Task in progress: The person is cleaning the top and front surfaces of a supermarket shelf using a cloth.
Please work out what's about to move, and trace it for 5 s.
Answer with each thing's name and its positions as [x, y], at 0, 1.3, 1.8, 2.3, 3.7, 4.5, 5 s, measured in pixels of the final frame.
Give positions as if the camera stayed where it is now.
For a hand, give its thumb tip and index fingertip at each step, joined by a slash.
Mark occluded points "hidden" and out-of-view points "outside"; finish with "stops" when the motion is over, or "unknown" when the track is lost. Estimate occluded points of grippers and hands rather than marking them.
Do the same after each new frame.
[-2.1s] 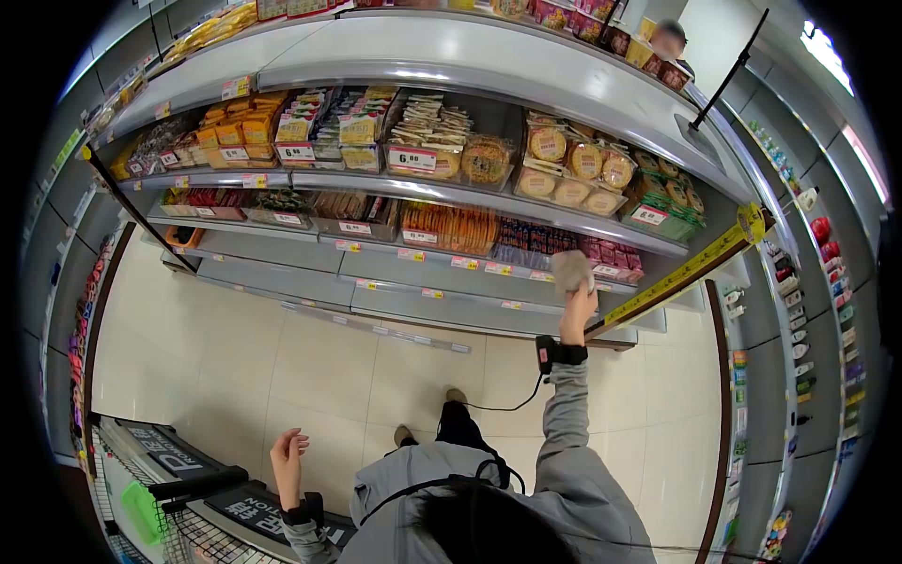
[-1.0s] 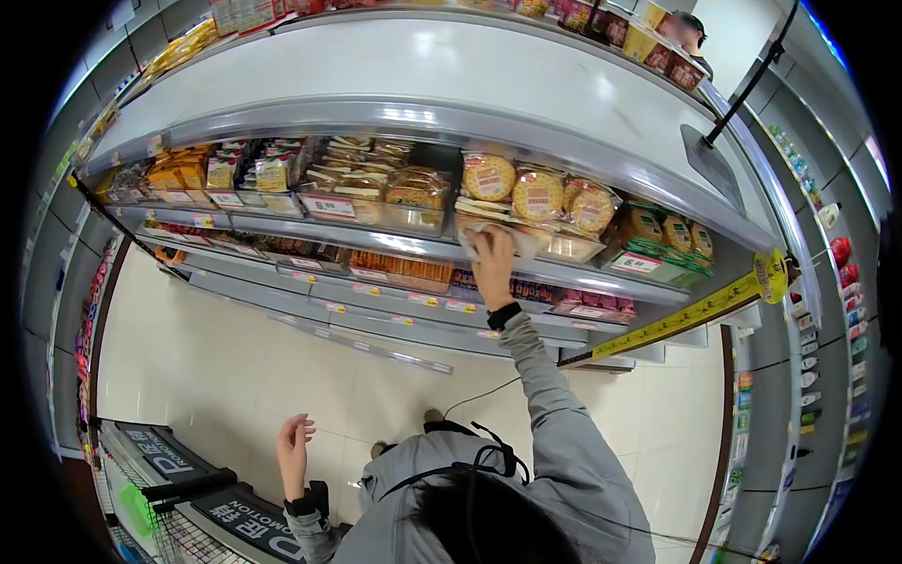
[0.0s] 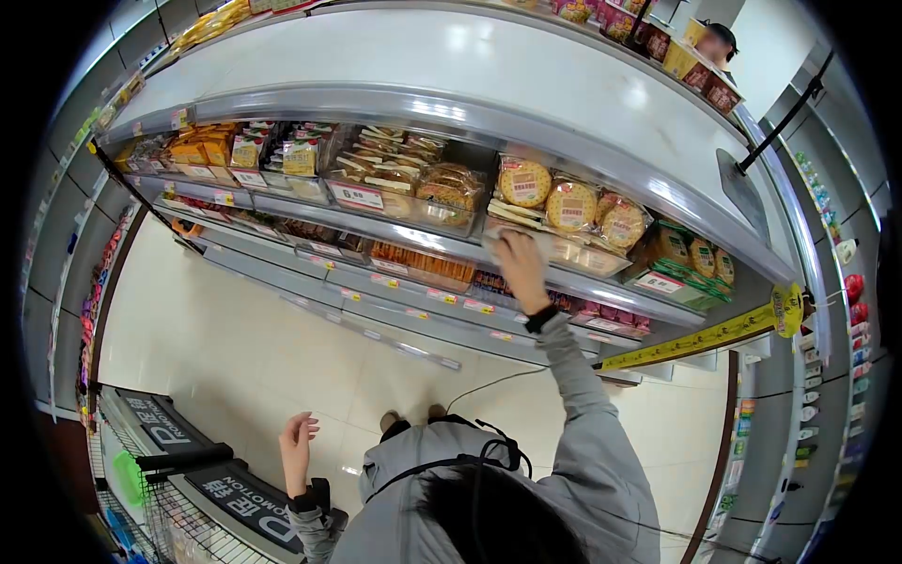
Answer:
small gray cleaning cloth: [510, 244] [609, 275] [521, 247] [598, 274] [497, 243] [436, 226] [404, 210]
left hand: [305, 418]/[310, 412] [345, 384]/[351, 377] [345, 387]/[353, 381] [351, 387]/[358, 380] [287, 417]/[293, 410] [195, 400]/[201, 396] [201, 369]/[209, 366]
right hand: [499, 251]/[495, 239] [597, 274]/[599, 262] [504, 251]/[505, 239] [581, 269]/[588, 256] [488, 244]/[484, 232] [430, 228]/[425, 217] [399, 214]/[394, 201]

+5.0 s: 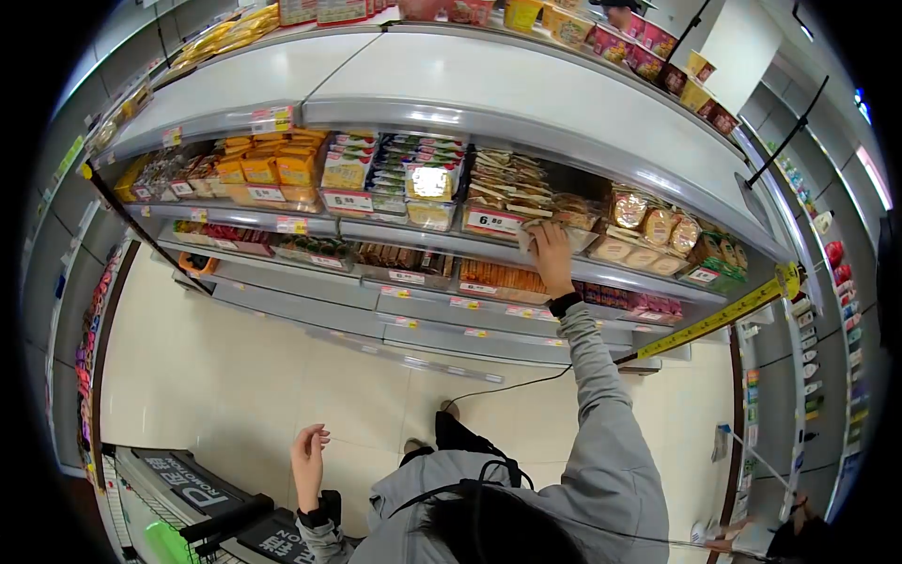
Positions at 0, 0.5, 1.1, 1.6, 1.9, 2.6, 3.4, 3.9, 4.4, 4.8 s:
small gray cleaning cloth: [538, 237] [579, 250] [587, 250] [537, 250] [526, 250] [415, 226] [392, 218] [400, 217] [421, 219] [410, 228]
left hand: [315, 430]/[322, 424] [345, 385]/[351, 380] [368, 369]/[374, 365] [373, 368]/[378, 360] [359, 373]/[364, 365] [239, 384]/[246, 379] [213, 372]/[219, 368] [217, 361]/[225, 358] [220, 360]/[227, 356] [209, 367]/[215, 363]
right hand: [531, 240]/[530, 229] [572, 250]/[572, 238] [577, 254]/[580, 244] [534, 252]/[532, 241] [523, 253]/[522, 242] [411, 231]/[406, 219] [387, 220]/[383, 207] [393, 220]/[390, 209] [419, 223]/[413, 213] [407, 232]/[399, 222]

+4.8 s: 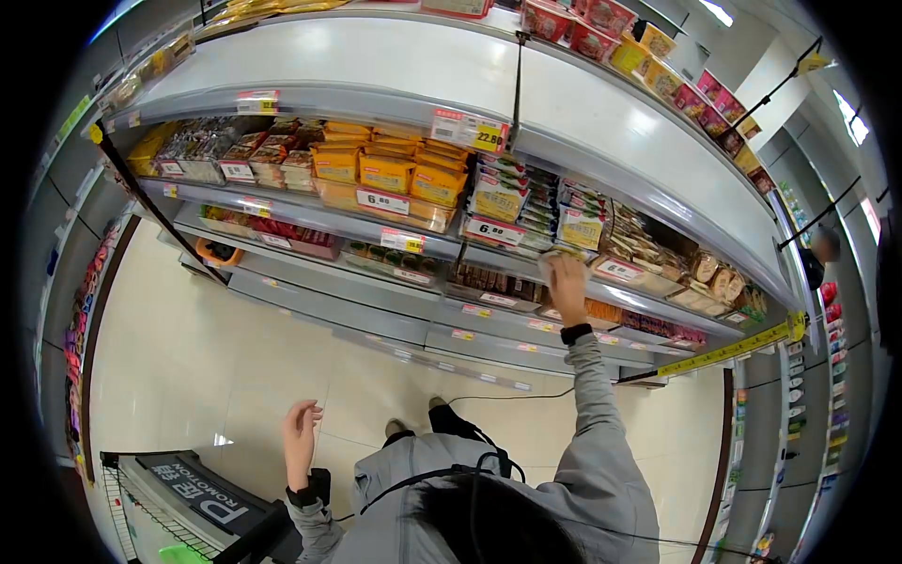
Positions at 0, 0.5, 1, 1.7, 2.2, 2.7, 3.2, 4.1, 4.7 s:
small gray cleaning cloth: [558, 266] [539, 262] [531, 257] [545, 267] [430, 252] [279, 183] [289, 183] [269, 193] [269, 190]
left hand: [310, 406]/[316, 400] [286, 427]/[289, 420] [276, 431]/[278, 424] [224, 331]/[228, 326] [225, 314]/[229, 309] [169, 311]/[174, 306] [147, 297]/[152, 293] [148, 287]/[153, 283] [141, 290]/[146, 288]
right hand: [552, 269]/[549, 259] [534, 266]/[532, 256] [528, 259]/[526, 246] [540, 274]/[543, 258] [427, 251]/[431, 239] [280, 188]/[273, 177] [288, 186]/[286, 177] [273, 194]/[269, 181] [271, 191]/[267, 180]

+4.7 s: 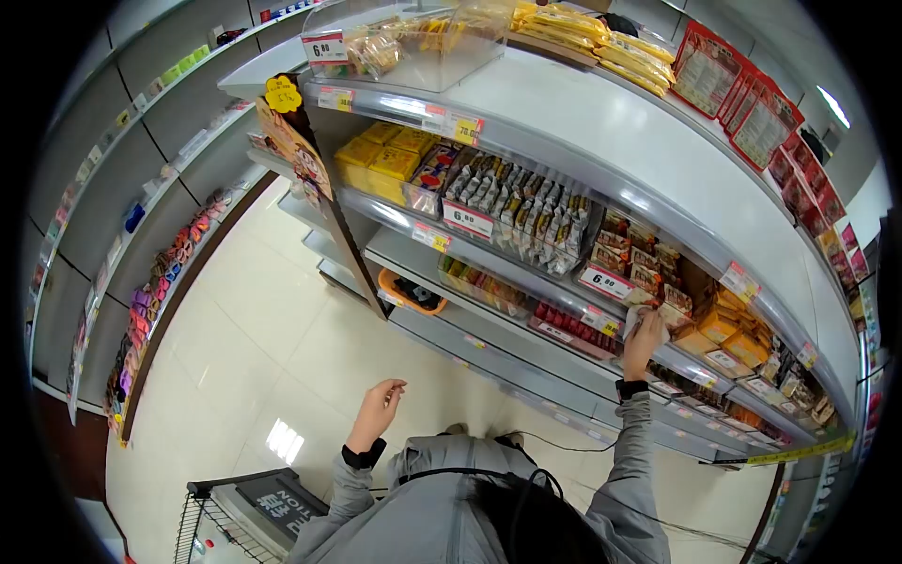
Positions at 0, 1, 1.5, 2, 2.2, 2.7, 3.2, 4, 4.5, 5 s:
small gray cleaning cloth: [641, 320] [659, 322] [659, 326] [661, 330] [663, 341] [541, 268] [520, 260] [490, 255] [410, 206] [367, 176]
left hand: [399, 386]/[404, 381] [374, 398]/[378, 393] [383, 408]/[387, 401] [408, 416]/[411, 408] [421, 415]/[425, 409] [387, 382]/[392, 375] [304, 325]/[309, 321] [293, 317]/[301, 313] [275, 330]/[282, 326] [272, 335]/[279, 333]
right hand: [641, 321]/[644, 311] [653, 323]/[665, 306] [661, 326]/[663, 311] [660, 331]/[659, 317] [662, 342]/[660, 329] [542, 268]/[535, 255] [520, 262]/[515, 249] [485, 257]/[484, 242] [410, 205]/[407, 191] [354, 183]/[351, 174]

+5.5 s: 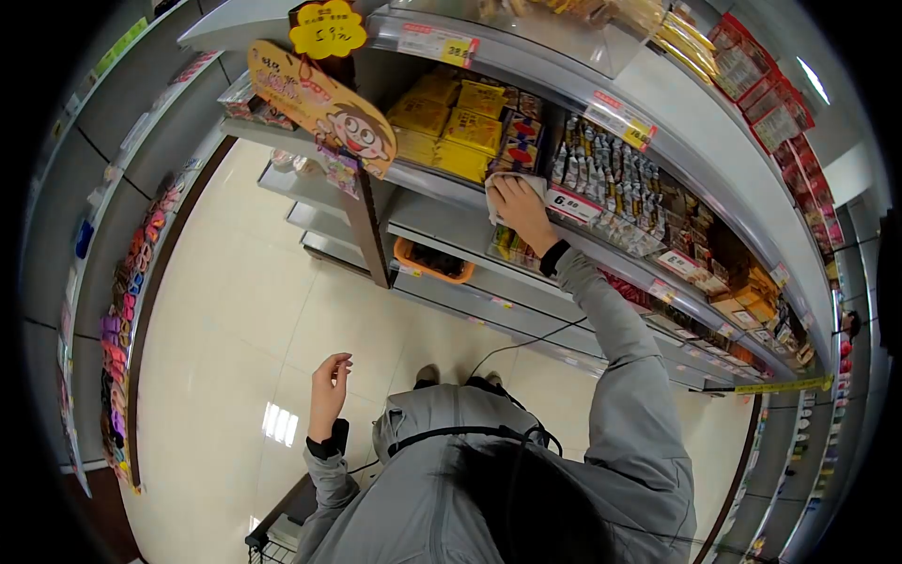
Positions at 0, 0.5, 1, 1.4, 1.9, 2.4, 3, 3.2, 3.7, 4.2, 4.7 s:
small gray cleaning cloth: [513, 193] [536, 201] [562, 218] [641, 254] [608, 235] [648, 261] [634, 260] [652, 273] [715, 296] [694, 282] [695, 285]
left hand: [344, 361]/[349, 353] [390, 313]/[397, 306] [385, 319]/[391, 315] [397, 314]/[403, 310] [414, 314]/[422, 309] [436, 320]/[443, 314] [489, 318]/[493, 313] [509, 320]/[513, 313] [538, 332]/[542, 326] [556, 348]/[560, 339] [543, 361]/[545, 357]
right hand: [503, 195]/[493, 182] [527, 212]/[522, 197] [557, 232]/[552, 217] [636, 258]/[639, 248] [601, 236]/[606, 227] [642, 262]/[647, 254] [627, 262]/[629, 251] [649, 276]/[653, 262] [710, 297]/[714, 292] [689, 285]/[696, 279] [689, 285]/[698, 283]

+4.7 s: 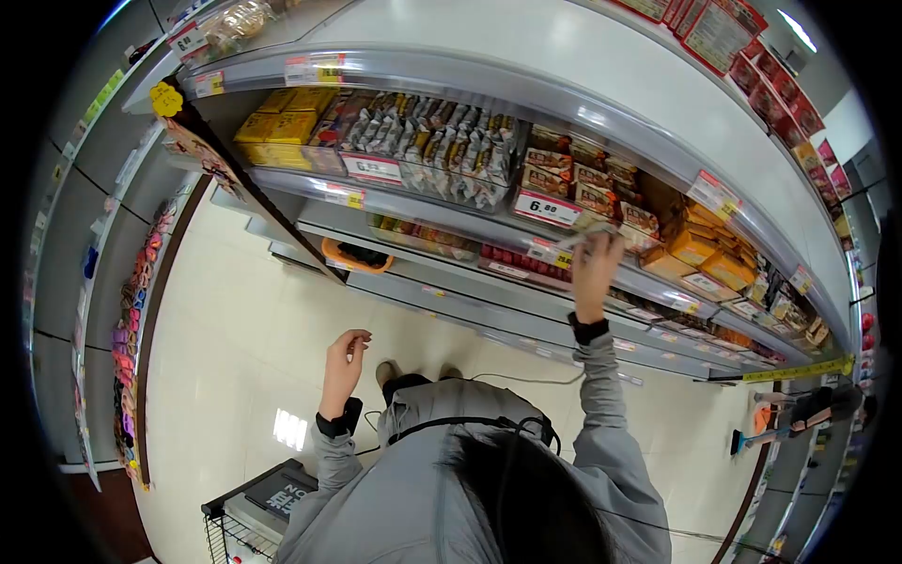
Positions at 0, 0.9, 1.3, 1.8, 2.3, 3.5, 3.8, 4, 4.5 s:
small gray cleaning cloth: [593, 240] [612, 252] [591, 249] [456, 198] [479, 208] [270, 213] [286, 185] [290, 184] [281, 177]
left hand: [361, 336]/[368, 333] [358, 337]/[366, 333] [296, 338]/[302, 334] [270, 347]/[274, 342] [275, 360]/[279, 357] [270, 223]/[264, 200] [287, 192]/[283, 175] [290, 193]/[284, 181] [285, 179]/[282, 174]
right hand: [583, 240]/[595, 236] [605, 248]/[612, 245] [588, 241]/[593, 239] [445, 191]/[450, 184] [472, 206]/[470, 198] [363, 295]/[363, 277] [409, 318]/[406, 304] [415, 322]/[413, 311] [430, 334]/[429, 324]

